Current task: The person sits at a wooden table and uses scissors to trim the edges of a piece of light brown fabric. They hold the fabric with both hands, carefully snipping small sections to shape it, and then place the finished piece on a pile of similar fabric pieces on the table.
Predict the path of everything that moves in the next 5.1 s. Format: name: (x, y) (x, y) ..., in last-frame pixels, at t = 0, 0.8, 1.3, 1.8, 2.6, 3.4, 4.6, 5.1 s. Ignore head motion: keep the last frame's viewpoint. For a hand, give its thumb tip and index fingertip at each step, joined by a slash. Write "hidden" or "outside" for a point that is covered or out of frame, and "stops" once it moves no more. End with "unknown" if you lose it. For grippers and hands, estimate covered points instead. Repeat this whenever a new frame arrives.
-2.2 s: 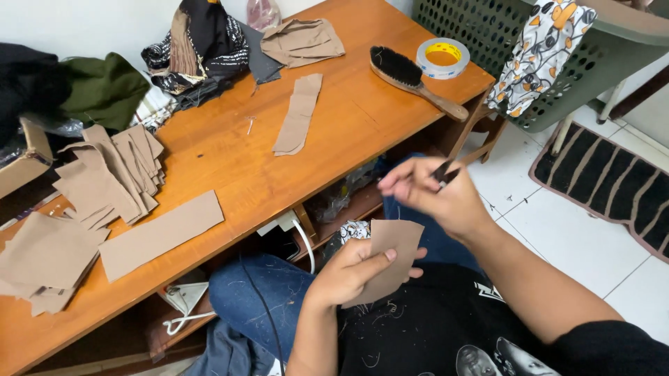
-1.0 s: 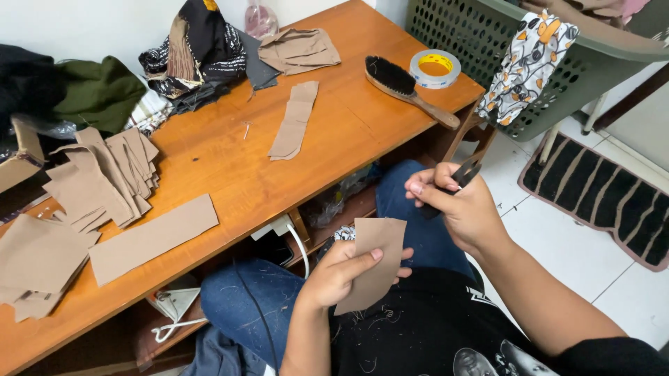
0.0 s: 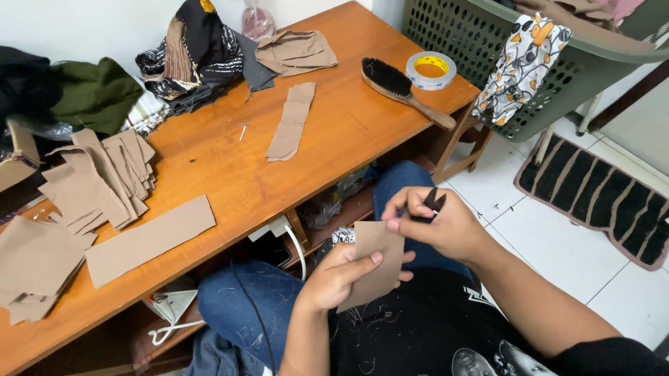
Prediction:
light brown fabric piece: (374, 263) (380, 251) (391, 258) (377, 260) (386, 261) (389, 268) (394, 288) (390, 285)
black thread snips: (431, 207) (437, 201) (439, 196) (441, 200) (429, 214) (432, 216) (436, 240) (434, 215)
left hand: (381, 257)/(400, 239) (384, 255)/(400, 236) (384, 245)/(399, 238) (393, 240)/(405, 242) (399, 244)/(404, 238) (404, 253)/(407, 249) (405, 272)/(410, 271) (401, 267)/(407, 260)
right hand: (392, 221)/(432, 218) (397, 211)/(436, 218) (400, 203)/(435, 216) (410, 201)/(439, 212) (393, 223)/(426, 228) (405, 218)/(414, 220) (411, 247)/(418, 269) (413, 204)/(394, 215)

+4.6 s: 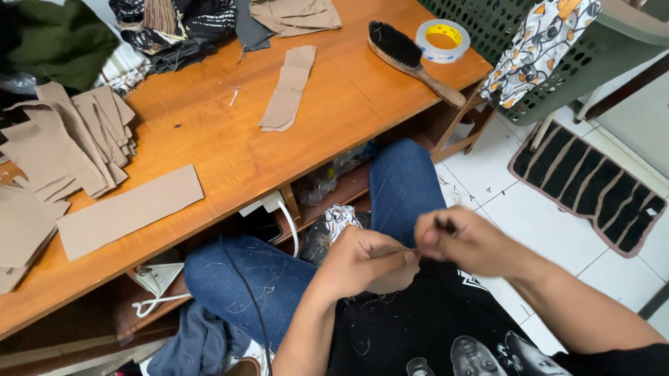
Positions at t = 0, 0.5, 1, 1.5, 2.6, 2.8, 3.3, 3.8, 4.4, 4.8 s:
light brown fabric piece: (395, 274) (392, 271) (397, 277) (400, 272) (405, 279) stops
black thread snips: (444, 226) (445, 199) (460, 233) (461, 222) (458, 217) (460, 229) (441, 224) (454, 228) (455, 227) (466, 213)
left hand: (408, 258)/(413, 257) (405, 253)/(412, 246) (404, 244)/(411, 249) (407, 233)/(411, 236) (408, 235)/(409, 233) (410, 238)/(410, 233) (411, 239)/(412, 237) (406, 234)/(408, 234) (414, 243)/(406, 233) (414, 240)/(405, 235)
right hand: (418, 232)/(422, 255) (423, 186)/(400, 197) (414, 241)/(408, 243) (419, 230)/(415, 232) (426, 218)/(423, 231) (421, 235)/(413, 233) (415, 227)/(415, 239) (434, 212)/(434, 224) (415, 238)/(407, 236) (433, 213)/(429, 219)

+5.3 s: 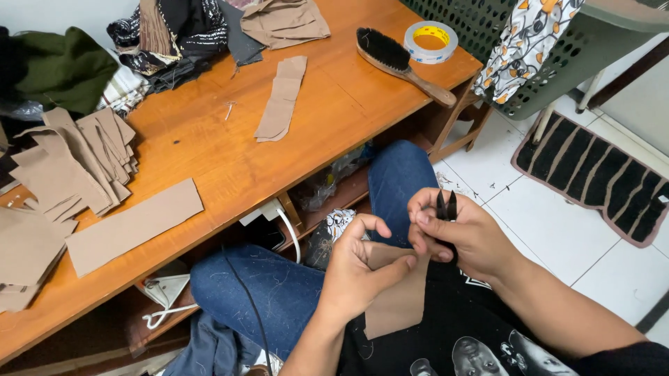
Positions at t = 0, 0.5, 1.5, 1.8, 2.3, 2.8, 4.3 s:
light brown fabric piece: (398, 290) (396, 292) (397, 285) (390, 293) (402, 277) (402, 270) (385, 229)
black thread snips: (446, 213) (448, 213) (459, 212) (471, 259) (457, 235) (469, 205) (447, 231)
left hand: (411, 258)/(387, 241) (408, 259)/(396, 248) (420, 264)/(406, 268) (413, 256)/(399, 263) (405, 247)/(408, 262) (394, 242)/(367, 271) (452, 360)/(447, 307)
right hand: (416, 218)/(416, 224) (420, 215)/(421, 223) (423, 229)/(423, 242) (440, 239)/(441, 251) (415, 246)/(412, 246) (447, 195)/(440, 214) (410, 228)/(411, 231)

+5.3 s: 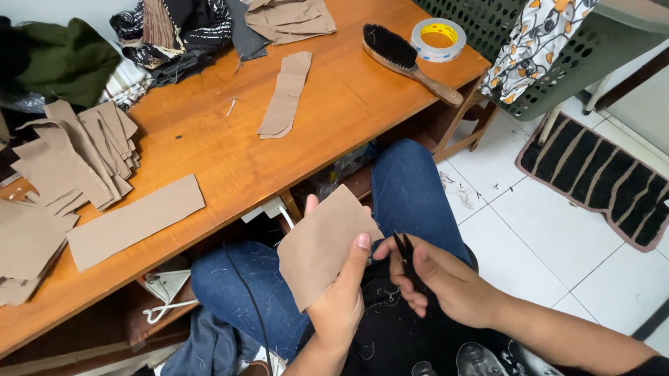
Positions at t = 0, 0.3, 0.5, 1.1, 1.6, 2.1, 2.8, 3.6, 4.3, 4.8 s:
light brown fabric piece: (327, 247) (332, 250) (336, 252) (340, 254) (336, 253) (336, 251) (331, 256) (347, 253) stops
left hand: (362, 241)/(311, 207) (375, 246)/(312, 209) (379, 247)/(316, 209) (384, 249)/(328, 205) (384, 248)/(327, 205) (385, 248)/(330, 202) (384, 248)/(329, 202) (383, 246)/(336, 208) (385, 249)/(340, 211) (388, 248)/(341, 211)
right hand: (416, 247)/(374, 260) (409, 248)/(394, 288) (412, 245)/(402, 285) (413, 241)/(409, 286) (411, 241)/(408, 285) (412, 238)/(410, 284) (410, 241)/(412, 287) (416, 234)/(411, 282) (415, 233)/(412, 279) (416, 233)/(415, 279)

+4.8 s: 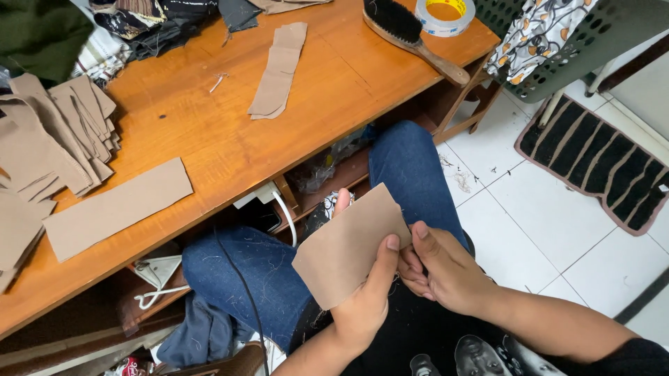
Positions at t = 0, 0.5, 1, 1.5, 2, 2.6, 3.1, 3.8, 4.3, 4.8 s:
light brown fabric piece: (349, 245) (352, 246) (355, 244) (363, 244) (362, 245) (361, 245) (368, 243) (370, 244) (370, 245) (376, 248)
black thread snips: (414, 249) (412, 240) (416, 245) (419, 240) (418, 240) (418, 240) (424, 242) (422, 235) (422, 235) (431, 232)
left hand: (390, 241)/(338, 199) (370, 240)/(337, 200) (378, 240)/(340, 198) (382, 240)/(352, 198) (382, 239)/(356, 197) (382, 239)/(357, 198) (388, 240)/(362, 201) (392, 241)/(380, 204) (395, 241)/(384, 204) (403, 245)/(395, 204)
right hand: (420, 225)/(417, 273) (420, 222)/(411, 268) (422, 224)/(412, 269) (426, 222)/(416, 271) (424, 220)/(418, 271) (425, 219)/(418, 269) (426, 216)/(423, 267) (427, 210)/(424, 270) (431, 212)/(426, 271) (437, 207)/(421, 269)

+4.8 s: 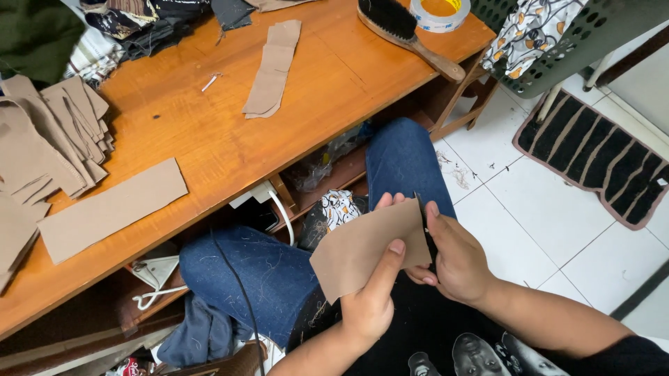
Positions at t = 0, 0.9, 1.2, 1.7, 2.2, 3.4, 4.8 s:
left hand: (397, 243)/(389, 202) (398, 244)/(392, 204) (399, 243)/(394, 205) (399, 243)/(396, 206) (399, 242)/(397, 206) (397, 242)/(396, 206) (400, 241)/(402, 208)
right hand: (432, 204)/(417, 267) (432, 205)/(406, 255) (430, 204)/(410, 258) (433, 203)/(422, 265) (434, 203)/(423, 267) (431, 202)/(429, 259) (434, 203)/(429, 264)

